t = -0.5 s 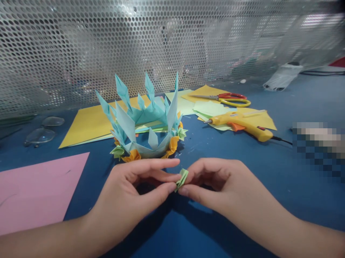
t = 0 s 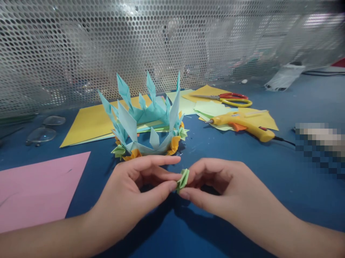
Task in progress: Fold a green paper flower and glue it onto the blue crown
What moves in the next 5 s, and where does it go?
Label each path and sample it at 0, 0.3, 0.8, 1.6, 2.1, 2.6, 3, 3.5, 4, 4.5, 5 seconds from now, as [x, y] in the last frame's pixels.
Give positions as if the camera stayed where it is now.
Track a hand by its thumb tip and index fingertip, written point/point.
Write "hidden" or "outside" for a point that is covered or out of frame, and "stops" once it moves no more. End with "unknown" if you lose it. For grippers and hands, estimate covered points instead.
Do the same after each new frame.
green paper flower: [183, 181] [181, 179] [183, 179] [182, 181] [181, 185] [180, 185] [181, 187] [179, 183] [180, 177] [181, 178] [183, 191]
left hand: [178, 185]/[184, 162] [175, 181]/[179, 159] [175, 183]/[175, 162] [167, 185]/[181, 189] [182, 194]/[182, 194] [185, 181]/[172, 174] [180, 188]/[171, 193] [182, 186]/[165, 181] [174, 179]/[182, 181] [182, 193]/[175, 188] [190, 201]/[174, 191]
right hand: [178, 192]/[184, 193] [182, 194]/[183, 191] [188, 192]/[187, 195] [187, 195]/[187, 169] [189, 196]/[185, 173] [192, 195]/[198, 188] [192, 195]/[205, 194] [197, 195]/[203, 201] [186, 181]/[195, 179] [182, 190]/[194, 171] [182, 206]/[186, 196]

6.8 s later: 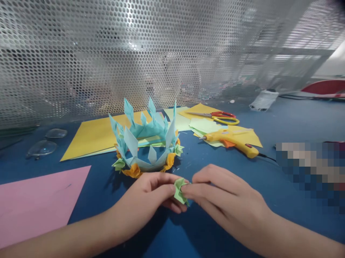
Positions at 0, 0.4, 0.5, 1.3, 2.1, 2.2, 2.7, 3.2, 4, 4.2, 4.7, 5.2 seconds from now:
green paper flower: [181, 191] [178, 188] [177, 189] [181, 188] [181, 201] [184, 213] [186, 227] [188, 237] [184, 183] [183, 188] [183, 186] [182, 191]
left hand: [185, 191]/[193, 191] [185, 190]/[186, 208] [182, 190]/[180, 208] [188, 190]/[189, 204] [188, 203]/[183, 221] [195, 231]/[180, 228] [220, 250]/outside [215, 217]/[190, 217] [184, 181]/[193, 175] [185, 181]/[195, 183] [191, 180]/[191, 179] [195, 201]/[184, 193]
right hand: [192, 186]/[182, 197] [188, 183]/[184, 192] [190, 187]/[180, 198] [196, 185]/[189, 194] [189, 201]/[187, 218] [194, 212]/[189, 221] [220, 242]/[197, 249] unknown

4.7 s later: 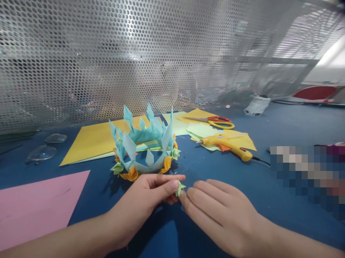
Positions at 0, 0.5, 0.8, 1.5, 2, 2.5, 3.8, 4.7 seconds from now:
green paper flower: [180, 188] [178, 193] [178, 198] [178, 190] [177, 187] [178, 189] stops
yellow hot glue gun: [226, 143] [226, 143] [226, 143] [226, 143] [226, 143] [226, 143] [226, 127] [228, 149]
left hand: [187, 182]/[187, 182] [191, 202]/[181, 195] [182, 202]/[191, 196] [188, 191]/[183, 182] [185, 195]/[184, 180] [182, 191]/[183, 185] [190, 200]/[187, 182] [192, 206]/[187, 179]
right hand: [191, 205]/[185, 211] [191, 212]/[182, 215] [182, 202]/[189, 199] [182, 196]/[187, 198] [182, 198]/[187, 198] [180, 197]/[184, 198] [224, 134]/[229, 132] [225, 151]/[241, 152]

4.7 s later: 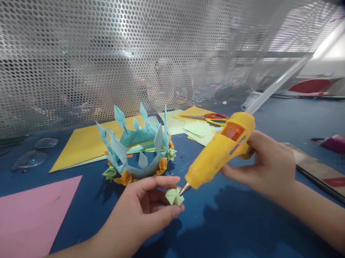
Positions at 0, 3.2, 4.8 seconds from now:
left hand: [187, 213]/[181, 183] [181, 203]/[177, 179] [180, 207]/[178, 180]

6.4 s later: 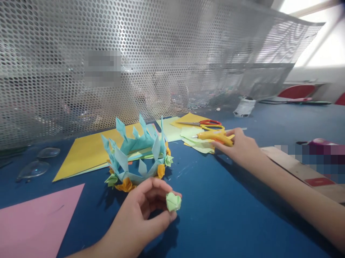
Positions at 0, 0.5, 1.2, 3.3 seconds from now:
green paper flower: [173, 202] [166, 208] [161, 210] [158, 187]
blue paper crown: [138, 159] [138, 159] [138, 159] [142, 167]
left hand: [182, 213]/[171, 197] [174, 219]/[168, 200] [166, 224]/[171, 210] [155, 195]/[139, 196]
right hand: [217, 137]/[220, 131] [191, 227]/[193, 228] [179, 218]/[166, 243] [162, 193]/[160, 189]

